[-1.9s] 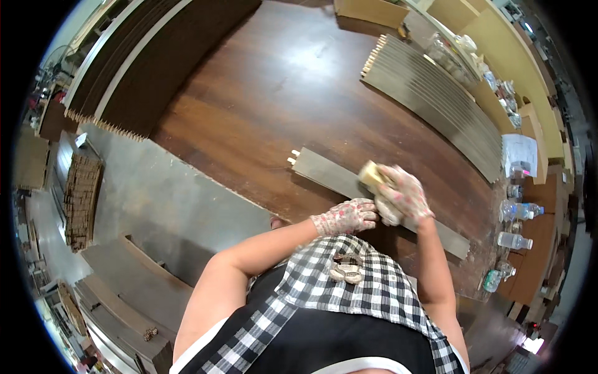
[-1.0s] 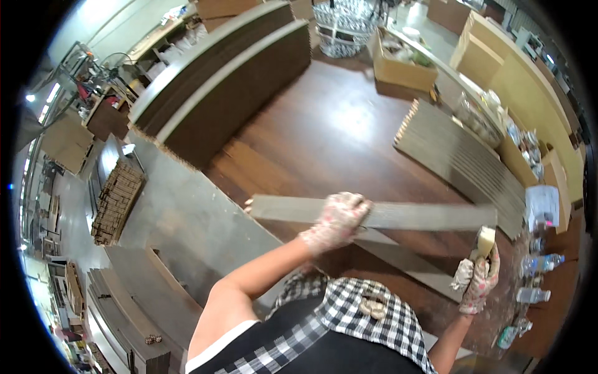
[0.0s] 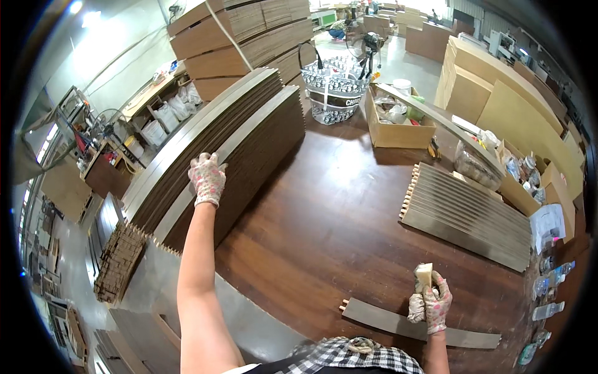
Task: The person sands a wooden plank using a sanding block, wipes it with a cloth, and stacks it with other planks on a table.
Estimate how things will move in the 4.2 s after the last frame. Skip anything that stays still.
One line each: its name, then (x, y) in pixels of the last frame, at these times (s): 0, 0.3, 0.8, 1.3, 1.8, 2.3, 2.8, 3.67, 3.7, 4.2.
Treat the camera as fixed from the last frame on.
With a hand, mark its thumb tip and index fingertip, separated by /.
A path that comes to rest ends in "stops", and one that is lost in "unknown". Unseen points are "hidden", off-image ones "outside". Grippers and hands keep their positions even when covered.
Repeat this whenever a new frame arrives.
yellow sanding block: (424, 275) (432, 277) (441, 295) (359, 294) (500, 331) (496, 323) (483, 336) (444, 328) (435, 324) (426, 314)
crumpled white cloth: (417, 307) (422, 311) (427, 327) (368, 324) (490, 352) (477, 342) (467, 361) (435, 355) (428, 352) (428, 341)
grey wooden plank with dowels: (229, 146) (219, 159) (211, 149) stops
left hand: (223, 168)/(214, 158) (227, 164)/(220, 155) (266, 185)/(261, 172) (343, 325)/(349, 321) (350, 314)/(356, 305) (387, 324)/(409, 309) (390, 338)/(402, 332) (377, 352)/(387, 345) (375, 353)/(385, 346) (366, 349)/(376, 340)
right hand: (426, 287)/(432, 273) (433, 291)/(439, 277) (440, 309)/(446, 296) (362, 305)/(369, 290) (499, 337)/(507, 329) (498, 328)/(497, 327) (481, 346)/(488, 337) (445, 338)/(454, 327) (433, 335)/(443, 324) (429, 322)/(435, 309)

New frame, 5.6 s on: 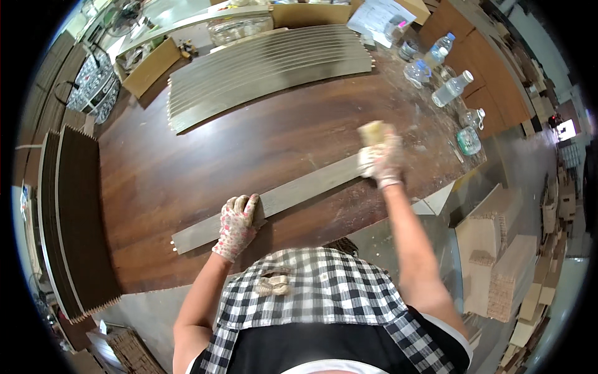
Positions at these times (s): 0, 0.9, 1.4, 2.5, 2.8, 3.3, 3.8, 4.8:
yellow sanding block: (372, 133) (283, 140) (212, 160) (240, 155) (272, 158) (446, 134) (474, 150) (475, 143)
crumpled white cloth: (369, 162) (271, 205) (210, 212) (238, 207) (276, 196) (437, 155) (471, 168) (408, 129)
grey wooden plank with dowels: (290, 194) (178, 220) (52, 222) (51, 216) stops
bundle of grey planks: (268, 79) (268, 79) (268, 79) (268, 79) (268, 79) (268, 79) (268, 79) (268, 93)
left hand: (258, 222)/(255, 196) (168, 250)/(149, 232) (59, 239)/(53, 239) (57, 226)/(51, 222) (132, 186)/(123, 177) (169, 163)/(160, 155) (161, 169)/(155, 161) (181, 139)/(154, 117)
right hand: (378, 140)/(377, 135) (301, 157)/(314, 127) (232, 171)/(245, 140) (258, 163)/(259, 147) (289, 165)/(282, 158) (444, 143)/(456, 138) (476, 157)/(487, 151) (364, 83)/(368, 47)

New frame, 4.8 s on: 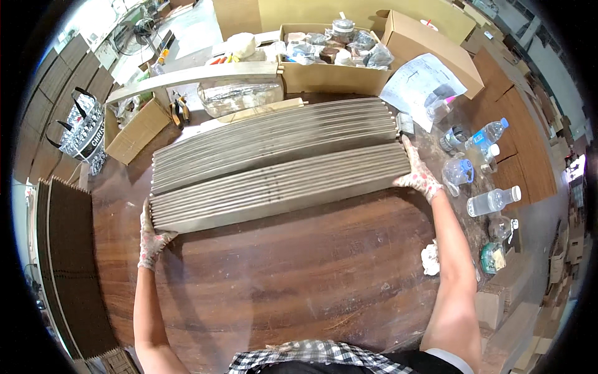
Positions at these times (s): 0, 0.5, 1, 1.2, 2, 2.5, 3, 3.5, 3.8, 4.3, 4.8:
bundle of grey planks: (278, 189) (271, 221) (288, 333) stops
bundle of grey planks: (271, 140) (271, 140) (271, 140) (271, 140) (271, 150) (269, 159) (281, 264) (277, 266) (272, 266) outside outside
left hand: (178, 231)/(149, 197) (164, 246)/(144, 213) (174, 338)/(164, 310) (167, 324)/(156, 296) (175, 206)/(175, 150) (168, 213)/(170, 162) (171, 292)/(168, 251) (159, 266)/(156, 253) (146, 258)/(149, 251) (151, 351)/(157, 345) (164, 361)/(175, 359)
right hand: (393, 184)/(405, 135) (403, 219)/(405, 174) (419, 295)/(427, 264) (414, 272)/(418, 244) (387, 151)/(368, 103) (390, 156)/(369, 109) (415, 254)/(410, 202) (416, 210)/(415, 197) (427, 207)/(426, 196) (460, 283)/(456, 269) (456, 307)/(440, 304)

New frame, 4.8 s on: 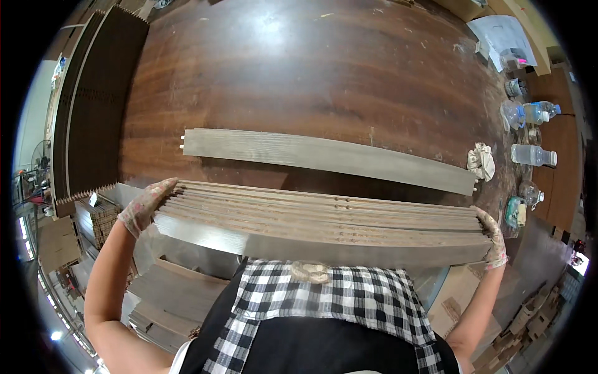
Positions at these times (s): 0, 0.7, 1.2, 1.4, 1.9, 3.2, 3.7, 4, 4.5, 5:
yellow sanding block: (521, 214) (521, 214) (521, 214) (521, 214) (521, 214) (525, 213) (529, 214) (484, 140) (526, 171) (374, 106)
crumpled white cloth: (480, 162) (480, 162) (480, 162) (480, 162) (480, 162) (480, 162) (480, 162) (480, 162) (504, 181) (394, 196)
bundle of grey planks: (327, 229) (324, 213) (326, 210) (334, 185) (357, 170) (353, 146) stops
left hand: (171, 178)/(184, 184) (178, 157)/(198, 165) (147, 164)/(163, 158) (143, 138)/(163, 134) (145, 111)/(147, 99) (244, 176)/(260, 111) (249, 180)/(257, 112) (241, 179)/(250, 114) (258, 174)/(270, 104) (260, 182)/(266, 173)
right hand: (490, 214)/(474, 208) (477, 211)/(461, 207) (494, 207)/(480, 199) (505, 190)/(488, 184) (493, 167)/(484, 175) (520, 205)/(531, 211) (527, 215)/(529, 209) (478, 153)/(493, 145) (522, 173)/(526, 167) (384, 145)/(403, 88)

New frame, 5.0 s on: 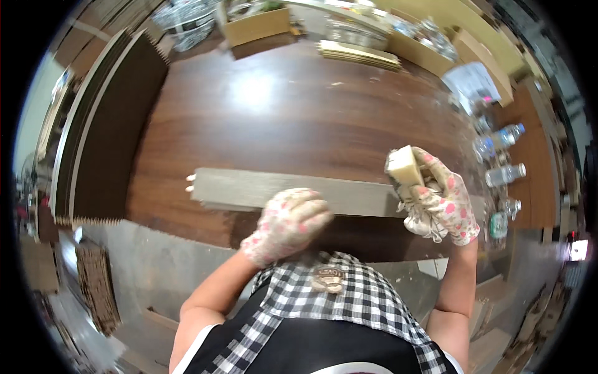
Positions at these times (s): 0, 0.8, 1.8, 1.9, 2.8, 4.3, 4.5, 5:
yellow sanding block: (404, 166) (230, 197) (222, 205) (214, 204) (203, 206) (487, 229) (502, 193) (172, 163)
crumpled white cloth: (421, 215) (246, 219) (226, 262) (211, 261) hidden (471, 254) (477, 218) (197, 201)
left hand: (320, 224)/(326, 216) (268, 246)/(271, 235) (214, 182)/(222, 170) (212, 182)/(221, 169) (210, 181)/(219, 167) (192, 178)/(200, 170) (185, 180)/(194, 167) (208, 181)/(209, 169)
right hand: (414, 188)/(416, 153) (248, 214)/(233, 180) (233, 222)/(223, 194) (221, 224)/(214, 196) (214, 219)/(209, 196) (480, 235)/(494, 227) (497, 198)/(514, 192) (198, 186)/(188, 151)

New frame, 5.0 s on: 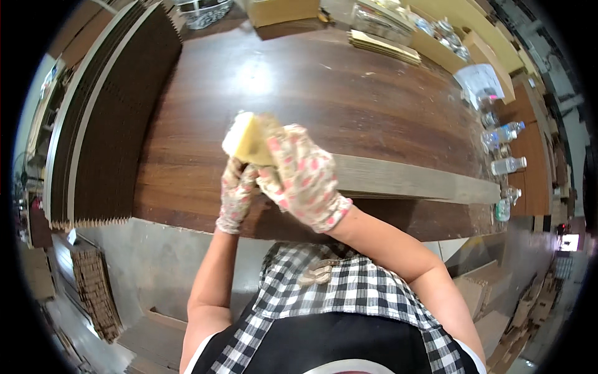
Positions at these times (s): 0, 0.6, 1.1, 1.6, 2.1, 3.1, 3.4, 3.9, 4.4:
yellow sanding block: (247, 138) (271, 112) (460, 142) (523, 187) (522, 190) (502, 174) (500, 185) (510, 179) (390, 108)
crumpled white cloth: (272, 185) (266, 180) (434, 174) (504, 194) (500, 199) (503, 204) (502, 214) (506, 208) (391, 162)
left hand: (254, 166)/(253, 154) (256, 158)/(259, 145) (369, 184)/(376, 135) (349, 189)/(382, 152) (361, 177)/(381, 161) (366, 194)/(387, 176) (374, 189)/(385, 177) (372, 191)/(394, 173) (385, 216)/(398, 202)
right hand: (260, 169)/(266, 125) (267, 154)/(299, 97) (452, 155)/(476, 141) (519, 189)/(529, 193) (517, 194)/(522, 192) (502, 178)/(502, 174) (505, 192)/(503, 182) (513, 186)/(513, 179) (396, 129)/(413, 96)

